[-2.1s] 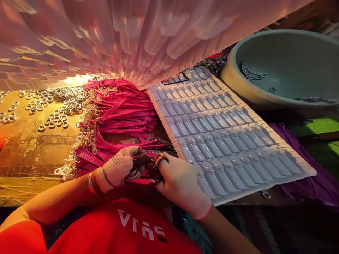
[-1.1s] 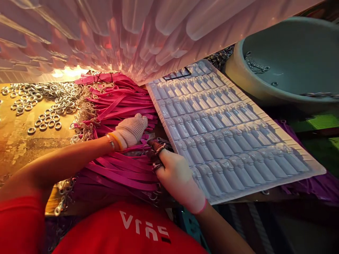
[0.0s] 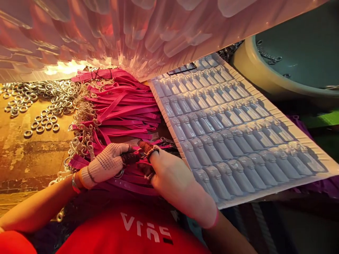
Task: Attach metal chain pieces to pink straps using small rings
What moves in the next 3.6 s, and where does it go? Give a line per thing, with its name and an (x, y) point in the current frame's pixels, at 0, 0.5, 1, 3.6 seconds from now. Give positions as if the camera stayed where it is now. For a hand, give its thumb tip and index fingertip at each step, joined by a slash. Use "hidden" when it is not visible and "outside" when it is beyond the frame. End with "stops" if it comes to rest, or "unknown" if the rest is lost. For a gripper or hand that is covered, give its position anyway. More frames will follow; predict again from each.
handful of small metal rings: (120, 172) (118, 162) (117, 152) (116, 159)
metal chain piece: (146, 155) (180, 163) (160, 146) hidden
left hand: (141, 156)/(143, 161) (128, 165)/(140, 167) (125, 134)/(132, 142) (126, 145)/(133, 145)
right hand: (151, 164)/(145, 159) (146, 168)/(146, 169) (160, 147)/(157, 134) unknown

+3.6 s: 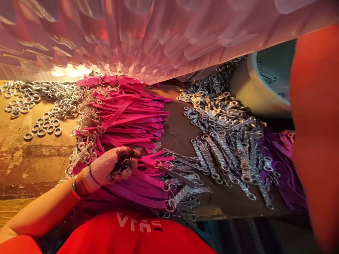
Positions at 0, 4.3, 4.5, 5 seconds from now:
handful of small metal rings: (122, 169) (125, 167) (121, 170) (127, 187)
left hand: (132, 156)/(140, 156) (138, 152)/(142, 153) (140, 157)/(140, 152) (148, 171)/(147, 178)

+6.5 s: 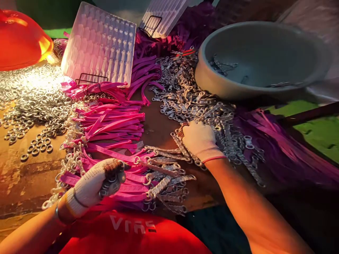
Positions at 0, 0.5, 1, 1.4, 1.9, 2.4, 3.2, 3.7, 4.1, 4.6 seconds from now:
handful of small metal rings: (110, 183) (115, 199) hidden hidden hidden hidden hidden hidden hidden hidden
metal chain piece: (181, 134) (176, 136) (142, 203) (142, 192) (138, 194) (148, 164) (137, 181) (142, 176) (144, 172) (152, 174)
pink strap: hidden hidden hidden hidden hidden (127, 141) (125, 179) (130, 177) (132, 176) (134, 177)
left hand: (122, 163)/(121, 176) (131, 183)/(132, 190) (139, 195)/(131, 212) (132, 181)/(129, 197) (129, 176)/(125, 194) (126, 143)/(128, 145) (127, 184)/(128, 187) (129, 182)/(130, 190) (128, 181)/(130, 187) (126, 178)/(132, 171)
right hand: (186, 130)/(187, 132) (179, 132)/(180, 134) (142, 188)/(126, 179) (142, 189)/(138, 190) (145, 196)/(141, 197) (159, 173)/(151, 174) (146, 183)/(140, 185) (149, 189)/(144, 187) (154, 188)/(147, 188) (151, 181)/(154, 179)

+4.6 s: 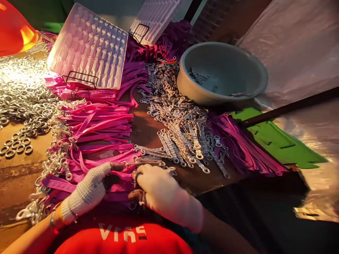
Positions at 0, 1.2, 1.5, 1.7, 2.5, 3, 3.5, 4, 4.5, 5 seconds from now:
metal chain piece: hidden (139, 184) (130, 191) (165, 184) (153, 152) (126, 167) (130, 173) (161, 178) (166, 181) hidden
pink strap: hidden hidden hidden hidden (122, 149) (114, 162) (118, 172) (119, 177) (121, 177) hidden
left hand: (114, 177)/(120, 171) (119, 185)/(116, 192) (111, 199)/(116, 199) (119, 196)/(117, 202) (114, 148)/(116, 148) (113, 165)/(113, 171) (114, 183)/(118, 185) (116, 186)/(118, 193) (119, 181)/(123, 176) (117, 169)/(121, 165)
right hand: (139, 179)/(141, 177) (137, 171)/(126, 163) (134, 195)/(130, 194) (139, 202)/(136, 199) (150, 164)/(140, 161) (133, 175)/(126, 177) (135, 182)/(129, 182) (140, 187)/(134, 185) (138, 189)/(138, 189) (165, 143)/(166, 141)

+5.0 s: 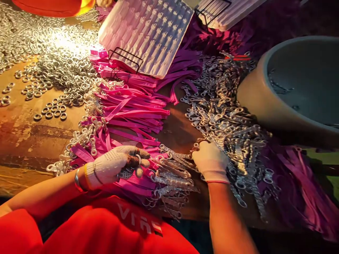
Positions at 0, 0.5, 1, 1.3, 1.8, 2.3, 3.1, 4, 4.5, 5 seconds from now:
metal chain piece: (197, 146) (159, 195) (151, 184) (158, 185) (180, 157) (156, 163) (150, 170) (157, 180) hidden hidden
pink strap: hidden hidden hidden hidden (153, 144) (146, 156) (141, 162) (145, 156) hidden hidden
metal chain piece: hidden hidden hidden hidden hidden hidden hidden hidden (161, 200) (153, 183)
left hand: (146, 160)/(148, 157) (147, 172)/(144, 164) (146, 184)/(139, 186) (150, 174)/(151, 180) (155, 144)/(157, 146) (144, 167)/(143, 170) (134, 174)/(138, 180) (143, 163)/(143, 163) (155, 183)/(146, 183) (143, 171)/(141, 175)
right hand: (197, 150)/(198, 149) (158, 172)/(150, 160) (158, 193)/(147, 177) (164, 192)/(161, 195) (182, 167)/(172, 158) (160, 176)/(154, 174) (151, 184)/(149, 183) (160, 167)/(152, 152) (162, 177)/(161, 165) (157, 187)/(155, 190)

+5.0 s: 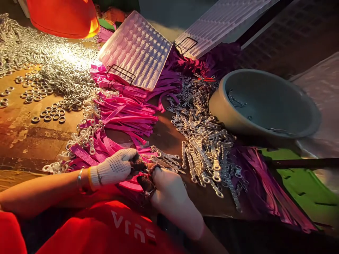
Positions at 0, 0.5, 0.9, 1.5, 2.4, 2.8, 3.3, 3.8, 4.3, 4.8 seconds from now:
metal chain piece: (147, 176) (164, 161) (154, 155) (149, 155) (147, 165) hidden hidden hidden hidden hidden
pink strap: hidden (136, 136) (144, 142) (139, 152) (138, 155) hidden hidden hidden hidden hidden
metal chain piece: hidden hidden hidden hidden hidden (182, 143) (171, 147) (133, 166) (143, 177) (144, 175)
left hand: (138, 165)/(137, 167) (135, 129)/(137, 131) (146, 144)/(142, 151) (138, 161)/(141, 163) (136, 157)/(140, 153) (130, 127)/(141, 142) (131, 149)/(129, 150) (136, 161)/(136, 149) (138, 172)/(141, 167) (140, 169)/(145, 169)
right hand: (150, 179)/(149, 182) (168, 172)/(157, 160) (158, 166)/(150, 163) (153, 168)/(146, 165) (147, 171)/(148, 170) (181, 146)/(183, 146) (170, 150)/(170, 148) (138, 169)/(128, 167) (145, 178)/(154, 188) (145, 178)/(153, 186)

